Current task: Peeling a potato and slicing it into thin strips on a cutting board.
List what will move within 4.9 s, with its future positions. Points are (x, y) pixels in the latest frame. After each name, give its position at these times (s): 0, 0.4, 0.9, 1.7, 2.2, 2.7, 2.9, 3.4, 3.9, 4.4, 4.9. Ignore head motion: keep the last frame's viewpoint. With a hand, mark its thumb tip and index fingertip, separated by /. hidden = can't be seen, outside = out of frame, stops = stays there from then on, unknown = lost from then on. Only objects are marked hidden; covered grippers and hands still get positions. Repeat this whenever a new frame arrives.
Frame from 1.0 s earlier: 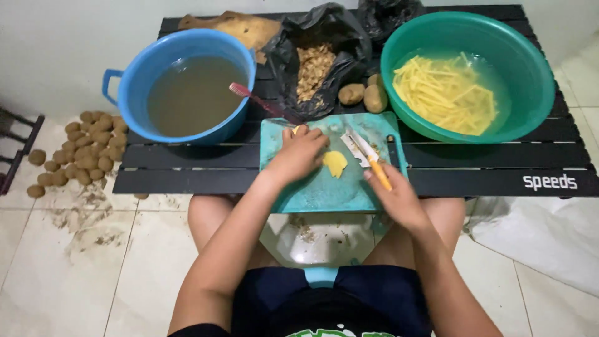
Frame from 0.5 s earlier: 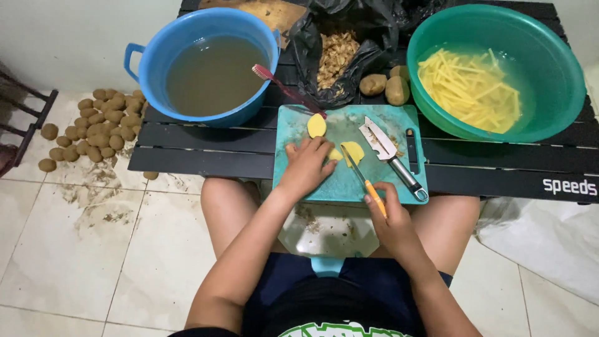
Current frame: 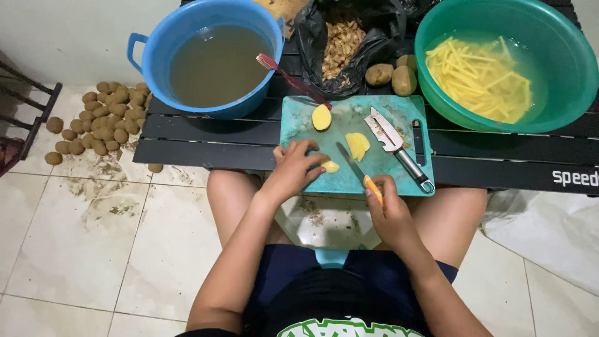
orange-handled knife: (363, 178) (358, 187) (351, 178) (354, 182) (367, 191) (373, 201) (376, 191) (349, 185) (347, 182) (356, 189) (371, 192)
right hand: (369, 193)/(371, 185) (367, 204)/(363, 190) (358, 195)/(354, 180) (367, 202)/(359, 181) (378, 201)/(374, 190) (386, 210)/(382, 199) (383, 202)/(382, 189) (354, 197)/(350, 185) (352, 194)/(349, 183) (360, 200)/(358, 186) (379, 201)/(375, 189)

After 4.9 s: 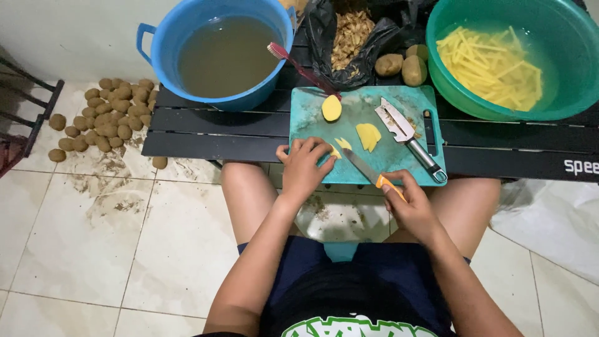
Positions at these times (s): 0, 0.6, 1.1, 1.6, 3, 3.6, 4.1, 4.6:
orange-handled knife: (377, 179) (356, 174) (350, 170) (371, 183) (378, 190) (372, 176) (368, 180) (372, 182)
peeled potato slice: (334, 153) (333, 153) (333, 153) (333, 152) (334, 151) (337, 149) (343, 152) (350, 151)
left hand: (332, 157)/(329, 153) (330, 157)/(327, 155) (330, 158)/(328, 153) (327, 154)/(325, 154) (326, 153)/(325, 151) (333, 156)/(329, 149) (327, 147)/(329, 142) (340, 142)/(334, 144)
right hand: (386, 188)/(382, 176) (360, 189)/(357, 174) (355, 190)/(353, 170) (377, 200)/(375, 186) (389, 203)/(389, 189) (380, 182)/(378, 171) (376, 185)/(372, 177) (379, 188)/(374, 181)

